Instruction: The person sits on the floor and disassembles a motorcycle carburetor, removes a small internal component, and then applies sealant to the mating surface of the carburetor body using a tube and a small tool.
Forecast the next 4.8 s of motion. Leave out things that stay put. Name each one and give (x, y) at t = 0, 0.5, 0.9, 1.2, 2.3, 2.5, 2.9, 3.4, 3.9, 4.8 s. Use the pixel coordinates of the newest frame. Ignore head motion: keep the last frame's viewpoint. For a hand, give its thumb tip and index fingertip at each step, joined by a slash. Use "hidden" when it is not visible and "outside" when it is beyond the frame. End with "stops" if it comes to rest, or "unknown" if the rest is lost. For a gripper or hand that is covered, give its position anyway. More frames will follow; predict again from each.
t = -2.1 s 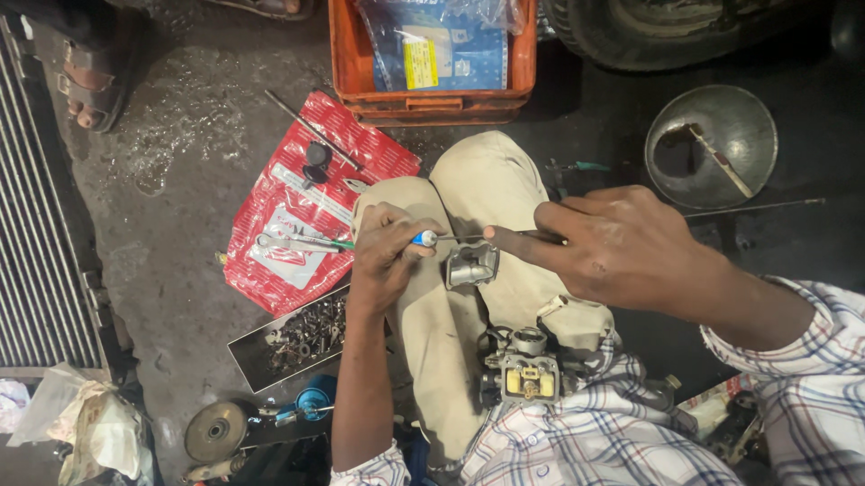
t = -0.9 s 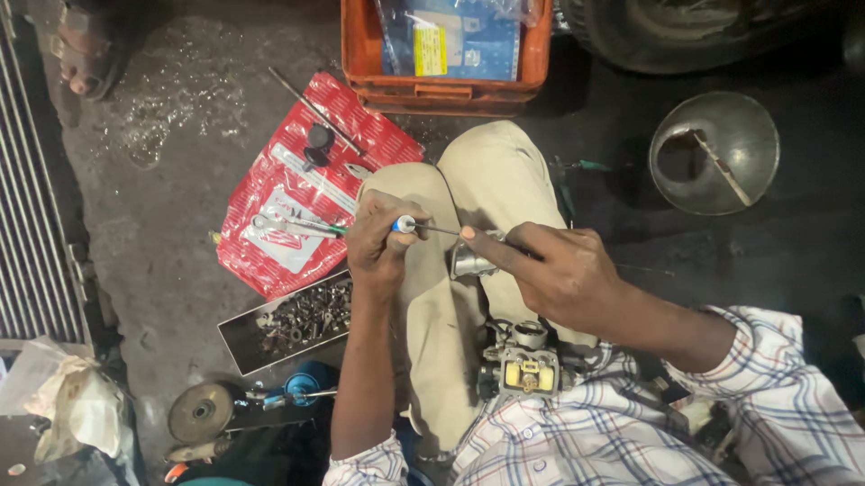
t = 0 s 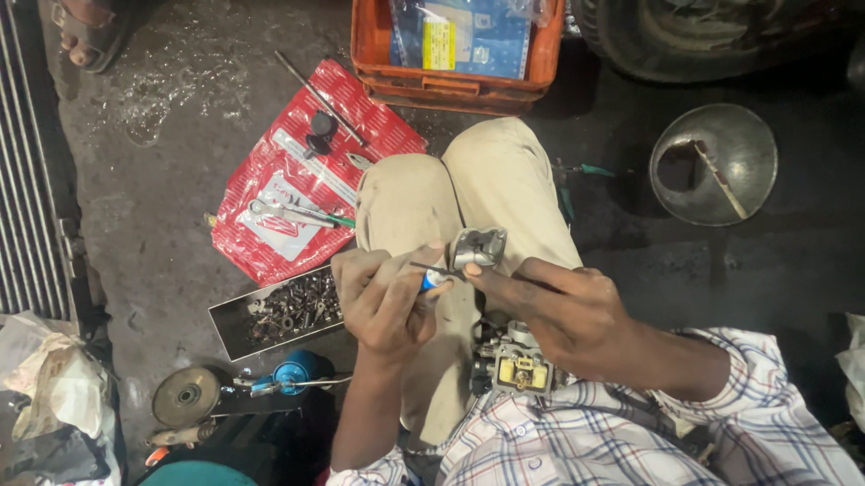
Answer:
small blue sealant tube: (427, 281) (455, 296) (460, 289) (462, 297) (440, 300) (444, 303) (462, 317) (457, 309) (449, 310) (449, 315)
long thin metal wire: (541, 305) (570, 307) (555, 305) (553, 303) (664, 242) (665, 242) (654, 238) (665, 243) (646, 237) (635, 233)
left hand: (450, 280)/(432, 258) (473, 299)/(460, 266) (467, 286)/(463, 262) (475, 303)/(465, 271) (458, 307)/(452, 273) (455, 310)/(455, 273) (452, 319)/(466, 283) (458, 312)/(462, 275) (446, 309)/(447, 276) (454, 321)/(451, 280)
right hand: (525, 301)/(476, 266) (497, 295)/(483, 271) (488, 285)/(483, 274) (488, 290)/(484, 275) (571, 279)/(518, 271) (569, 286)/(514, 277) (581, 282)/(521, 281) (594, 283)/(531, 274) (582, 277)/(531, 263) (576, 278)/(530, 269)

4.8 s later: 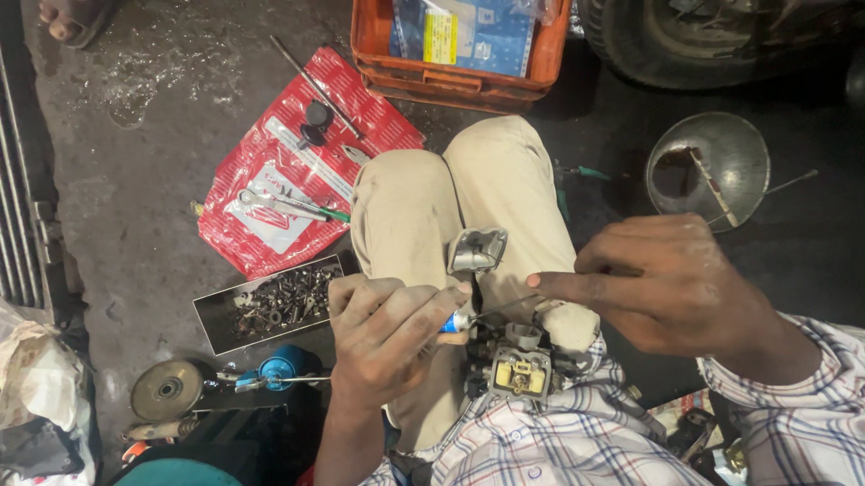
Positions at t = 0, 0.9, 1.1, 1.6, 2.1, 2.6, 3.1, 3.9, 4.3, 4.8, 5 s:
small blue sealant tube: (453, 323) (446, 335) (444, 326) (465, 296) (493, 321) (504, 316) (472, 315) (463, 319) (472, 325) (475, 329) (480, 325)
long thin metal wire: (645, 247) (582, 261) (573, 260) (586, 265) hidden hidden hidden hidden hidden hidden hidden
left hand: (457, 329)/(457, 287) (466, 348)/(463, 305) (461, 332)/(457, 296) (463, 299)/(461, 270) (483, 313)/(490, 292) (511, 320)/(503, 292) (488, 328)/(497, 292) (477, 317)/(479, 306) (486, 325)/(487, 308) (493, 331)/(481, 314) (495, 326)/(487, 310)
right hand: (581, 289)/(537, 279) (545, 303)/(518, 293) (540, 299)/(508, 283) (492, 309)/(489, 278) (518, 328)/(522, 319) (536, 322)/(540, 317) (586, 242)/(595, 241) (592, 235)/(599, 210) (555, 286)/(551, 266) (506, 346)/(494, 311) (505, 339)/(494, 307)

